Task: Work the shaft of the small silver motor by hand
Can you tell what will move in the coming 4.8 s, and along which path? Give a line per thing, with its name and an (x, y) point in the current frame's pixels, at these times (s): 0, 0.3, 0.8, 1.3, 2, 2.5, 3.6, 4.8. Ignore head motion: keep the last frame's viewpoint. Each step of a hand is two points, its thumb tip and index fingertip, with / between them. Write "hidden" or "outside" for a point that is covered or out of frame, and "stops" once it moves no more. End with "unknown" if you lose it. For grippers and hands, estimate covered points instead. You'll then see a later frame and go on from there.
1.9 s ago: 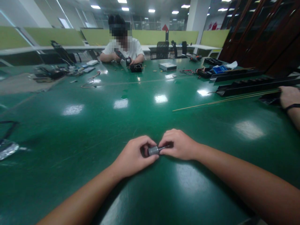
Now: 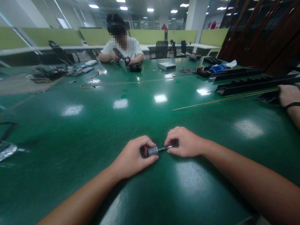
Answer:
right hand: (169, 151)/(167, 149) (172, 150)/(170, 148) (178, 147)/(175, 145) (175, 149)/(172, 146) (160, 151)/(158, 149) (162, 152)/(159, 150) (165, 152)/(159, 150) (177, 149)/(176, 145)

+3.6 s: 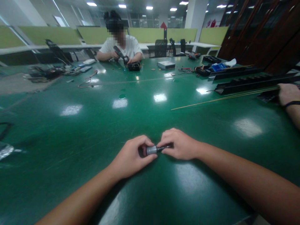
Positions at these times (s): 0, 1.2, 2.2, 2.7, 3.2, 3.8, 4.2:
right hand: (163, 152)/(158, 150) (176, 148)/(175, 145) (159, 153)/(159, 149) (160, 154)/(160, 149) (162, 153)/(161, 150) stops

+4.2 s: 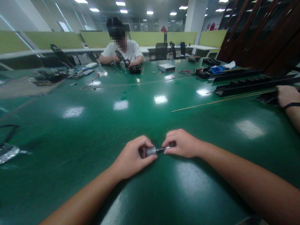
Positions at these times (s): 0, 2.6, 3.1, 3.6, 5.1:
small silver motor with shaft: (152, 151) (155, 156) stops
right hand: (164, 153)/(164, 150) (166, 158)/(165, 156) (166, 158)/(165, 156) (165, 159)/(165, 157) (165, 157)/(165, 154)

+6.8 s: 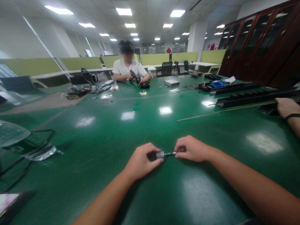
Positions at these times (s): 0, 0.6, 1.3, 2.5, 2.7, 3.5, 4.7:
small metal ring: (176, 153) (181, 150) hidden hidden hidden hidden hidden
left hand: (161, 160)/(162, 154) (161, 159)/(162, 154) (165, 157)/(165, 154) (164, 159)/(164, 154) (164, 159)/(164, 154) (164, 159)/(164, 155) (166, 163)/(165, 156)
right hand: (176, 157)/(176, 154) (184, 153)/(183, 151) (169, 157)/(168, 155) (174, 158)/(174, 155) (175, 158)/(174, 155) (177, 157)/(177, 155) (175, 158)/(174, 155)

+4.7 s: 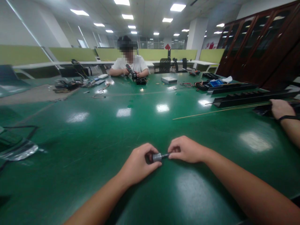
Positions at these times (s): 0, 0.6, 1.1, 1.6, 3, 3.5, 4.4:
right hand: (169, 159)/(168, 156) (166, 163)/(165, 159) (168, 162)/(168, 159) (171, 161)/(171, 158) (177, 160)/(176, 157) (165, 161)/(165, 158) (166, 162)/(166, 159)

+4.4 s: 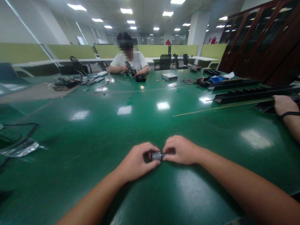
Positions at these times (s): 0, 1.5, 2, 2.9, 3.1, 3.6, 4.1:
right hand: (164, 160)/(164, 156) (169, 159)/(169, 155) (171, 158)/(171, 155) (174, 156)/(173, 153) (175, 156)/(174, 153) (177, 154)/(177, 151) (171, 154)/(171, 152)

